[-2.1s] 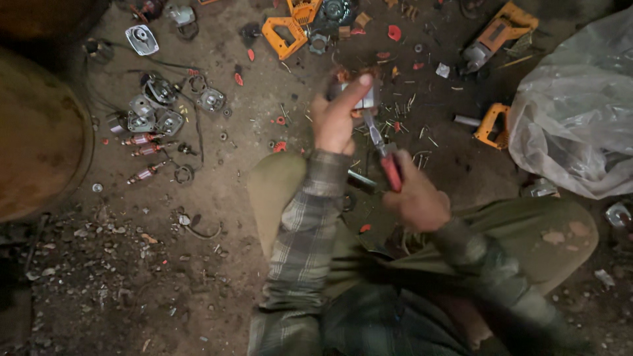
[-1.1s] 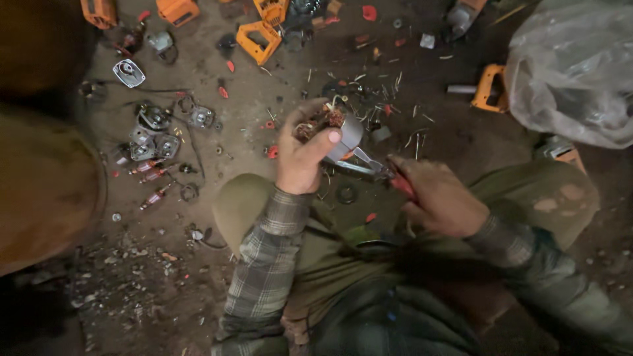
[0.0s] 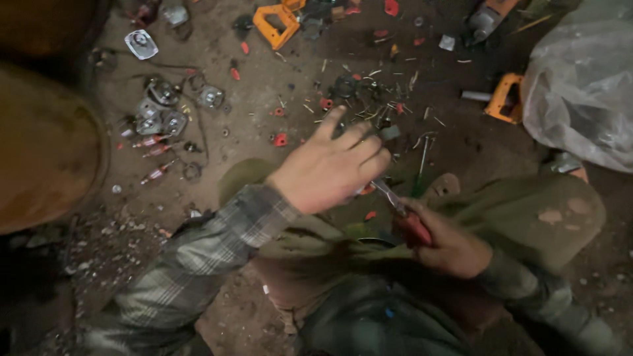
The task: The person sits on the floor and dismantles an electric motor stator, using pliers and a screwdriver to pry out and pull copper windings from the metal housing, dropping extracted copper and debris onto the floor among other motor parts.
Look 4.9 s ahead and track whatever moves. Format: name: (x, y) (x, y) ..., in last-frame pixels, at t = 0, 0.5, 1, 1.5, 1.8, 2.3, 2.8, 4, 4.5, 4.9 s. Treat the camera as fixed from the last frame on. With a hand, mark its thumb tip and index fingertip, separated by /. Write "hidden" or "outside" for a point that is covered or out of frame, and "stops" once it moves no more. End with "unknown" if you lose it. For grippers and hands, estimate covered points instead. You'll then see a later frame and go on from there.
metal motor stator with copper windings: (358, 178) (364, 207) (367, 184) (373, 232) (382, 252) (372, 219) (364, 223) (372, 184) (382, 214) (391, 232)
red-handled pliers: (405, 215) (410, 230) (391, 219) (430, 248) (436, 262) (406, 243) (400, 250) (394, 229) (402, 265) (413, 274)
left hand: (366, 190)/(394, 149) (367, 216)/(384, 169) (376, 207)/(370, 152) (368, 245)/(388, 199) (377, 278)/(400, 226) (376, 258)/(391, 192) (372, 247)/(383, 200) (356, 186)/(370, 157) (346, 220)/(401, 171) (361, 220)/(445, 187)
right hand: (419, 254)/(401, 203) (421, 270)/(398, 219) (394, 260)/(388, 211) (457, 281)/(427, 246) (457, 292)/(425, 256) (417, 274)/(400, 245) (407, 282)/(394, 264) (392, 259)/(395, 222) (413, 324)/(394, 288) (447, 311)/(406, 285)

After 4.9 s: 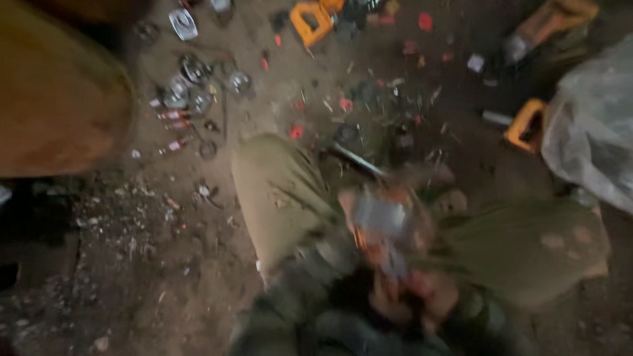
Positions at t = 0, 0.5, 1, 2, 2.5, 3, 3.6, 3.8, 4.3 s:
metal motor stator with copper windings: (381, 217) (372, 171) (371, 187) (358, 163) (364, 182) (350, 190) (355, 210) (355, 208) (352, 216)
red-handled pliers: (401, 275) (422, 217) (417, 245) (424, 224) (391, 233) (387, 236) (381, 251) (379, 252) (379, 256)
left hand: (353, 200)/(441, 181) (374, 165)/(362, 133) (371, 175)/(376, 145) (351, 172)/(348, 126) (372, 216)/(350, 136) (356, 223)/(335, 150) (354, 236)/(363, 183) (355, 235)/(361, 180) (351, 240)/(364, 192)
right hand: (429, 316)/(392, 284) (429, 254)/(430, 221) (425, 273)/(406, 253) (420, 265)/(405, 227) (400, 284)/(375, 235) (395, 283)/(375, 248) (398, 297)/(373, 256) (397, 298)/(373, 256) (392, 301)/(369, 263)

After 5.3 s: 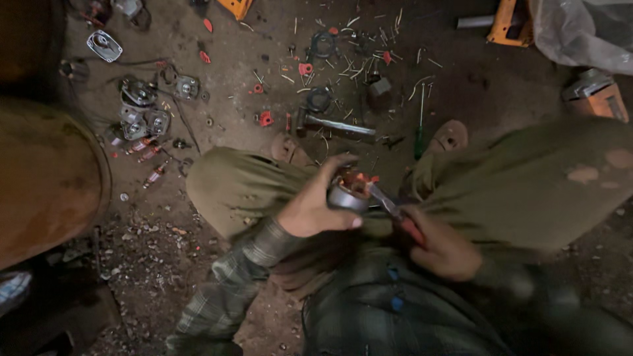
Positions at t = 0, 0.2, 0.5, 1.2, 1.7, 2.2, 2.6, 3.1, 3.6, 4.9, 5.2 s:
metal motor stator with copper windings: (350, 193) (353, 205) (353, 202) (358, 178) (375, 164) (359, 148) (353, 162) (359, 167) (357, 171) (359, 173) (361, 188)
red-handled pliers: (403, 220) (415, 237) (408, 233) (409, 224) (405, 219) (406, 194) (409, 201) (400, 201) (398, 205) (399, 204) (412, 224)
left hand: (356, 225)/(353, 157) (348, 246)/(366, 157) (348, 239)/(363, 157) (360, 212)/(369, 158) (371, 208)/(400, 145) (369, 172)/(350, 131) (363, 179)/(341, 146) (368, 182)/(343, 153) (365, 189)/(340, 162) (368, 189)/(341, 162) (362, 212)/(358, 164)
right hand: (416, 253)/(404, 214) (432, 270)/(403, 247) (424, 265)/(406, 250) (423, 262)/(398, 224) (451, 262)/(394, 248) (416, 218)/(409, 193) (418, 229)/(408, 204) (410, 230)/(397, 193) (410, 234)/(394, 194) (400, 237)/(386, 203) (431, 264)/(402, 236)

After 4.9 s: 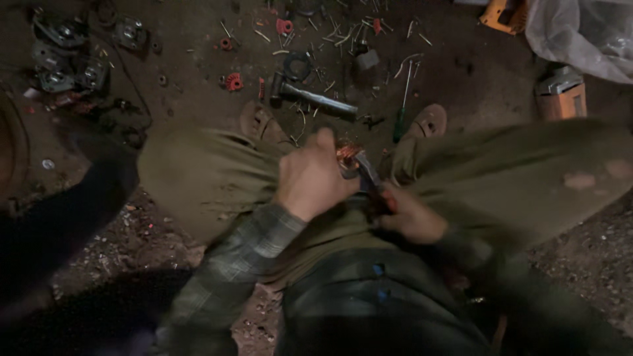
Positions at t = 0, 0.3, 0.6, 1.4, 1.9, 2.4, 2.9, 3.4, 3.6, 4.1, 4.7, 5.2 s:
metal motor stator with copper windings: (346, 160) (350, 180) (358, 170) (315, 100) (334, 150) (340, 83) (338, 71) (343, 89) (343, 90) (118, 17) outside (97, 73)
red-handled pliers: (380, 192) (393, 214) (399, 217) (523, 213) (419, 168) (402, 119) (378, 110) (371, 115) (372, 111) (366, 132) (349, 129) outside
bundle of copper wire: hidden hidden hidden (541, 125) (390, 103) (367, 60) (341, 50) (268, 27) (234, 16) outside outside hidden
left hand: (354, 178)/(328, 148) (350, 205)/(349, 152) (352, 215)/(377, 154) (332, 126)/(328, 83) (332, 195)/(356, 122) (346, 128)/(343, 60) (347, 100)/(344, 46) (351, 116)/(343, 65) (349, 117)/(343, 65) (166, 30)/outside outside (116, 84)/(89, 51)
right hand: (379, 225)/(366, 190) (409, 255)/(382, 226) (417, 266)/(393, 238) (503, 249)/(466, 221) (426, 206)/(411, 185) (412, 149)/(403, 129) (381, 131)/(365, 90) (361, 130)/(364, 114) (361, 127)/(357, 111) (350, 136)/(348, 126) (336, 135)/(335, 123) (449, 57)/(405, 15)

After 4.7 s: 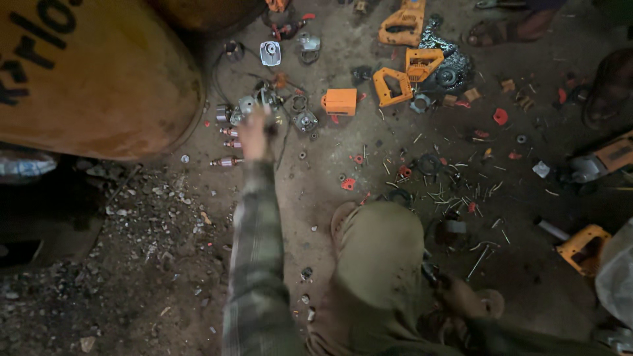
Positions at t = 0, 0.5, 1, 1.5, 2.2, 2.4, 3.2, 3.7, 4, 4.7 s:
metal motor stator with copper windings: (265, 111) (319, 160) (480, 176) (504, 168) (492, 218) (501, 235) (535, 227) (546, 220) (539, 208) (492, 179)
red-handled pliers: (432, 277) (582, 238) (499, 236) (534, 231) (542, 220) (563, 216) (577, 213) (572, 203) (580, 200) (541, 219)
left hand: (269, 96)/(261, 97) (329, 173)/(320, 145) (487, 203)/(482, 145) (509, 197)/(511, 131) (491, 244)/(507, 203) (494, 256)/(511, 221) (515, 258)/(536, 181) (550, 254)/(561, 204) (543, 227)/(536, 181) (499, 199)/(493, 150)
right hand: (421, 276)/(420, 265) (573, 289)/(537, 239) (507, 298)/(483, 236) (515, 280)/(507, 233) (515, 250)/(516, 216) (517, 232)/(546, 193) (558, 231)/(537, 196) (568, 224)/(539, 195) (563, 218)/(536, 183) (514, 251)/(522, 213)

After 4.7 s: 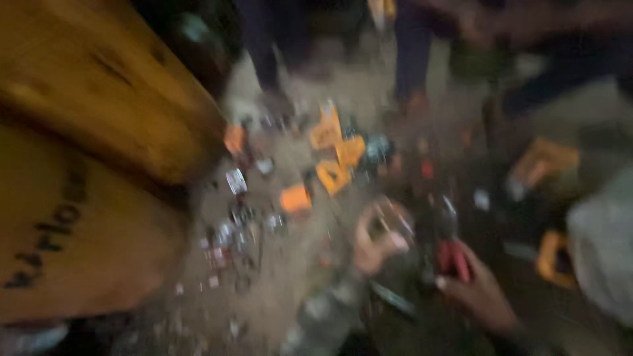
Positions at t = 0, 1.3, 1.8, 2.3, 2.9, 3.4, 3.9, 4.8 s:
metal motor stator with copper windings: (390, 227) (377, 233) (376, 231) (378, 231) (379, 228) (389, 214) (386, 223) (410, 284)
red-handled pliers: (452, 245) (412, 282) (410, 283) (405, 288) (398, 291) (420, 266) (423, 267) (447, 296)
left hand: (397, 241)/(385, 205) (383, 252)/(380, 215) (383, 250)/(377, 214) (383, 250)/(379, 213) (382, 244)/(377, 209) (403, 231)/(391, 193) (407, 237)/(387, 203) (401, 295)/(421, 280)
right hand: (441, 281)/(441, 245) (431, 322)/(409, 285) (426, 324)/(408, 285) (412, 330)/(394, 295) (403, 342)/(384, 299) (412, 301)/(400, 257) (412, 302)/(406, 260) (439, 280)/(434, 269)

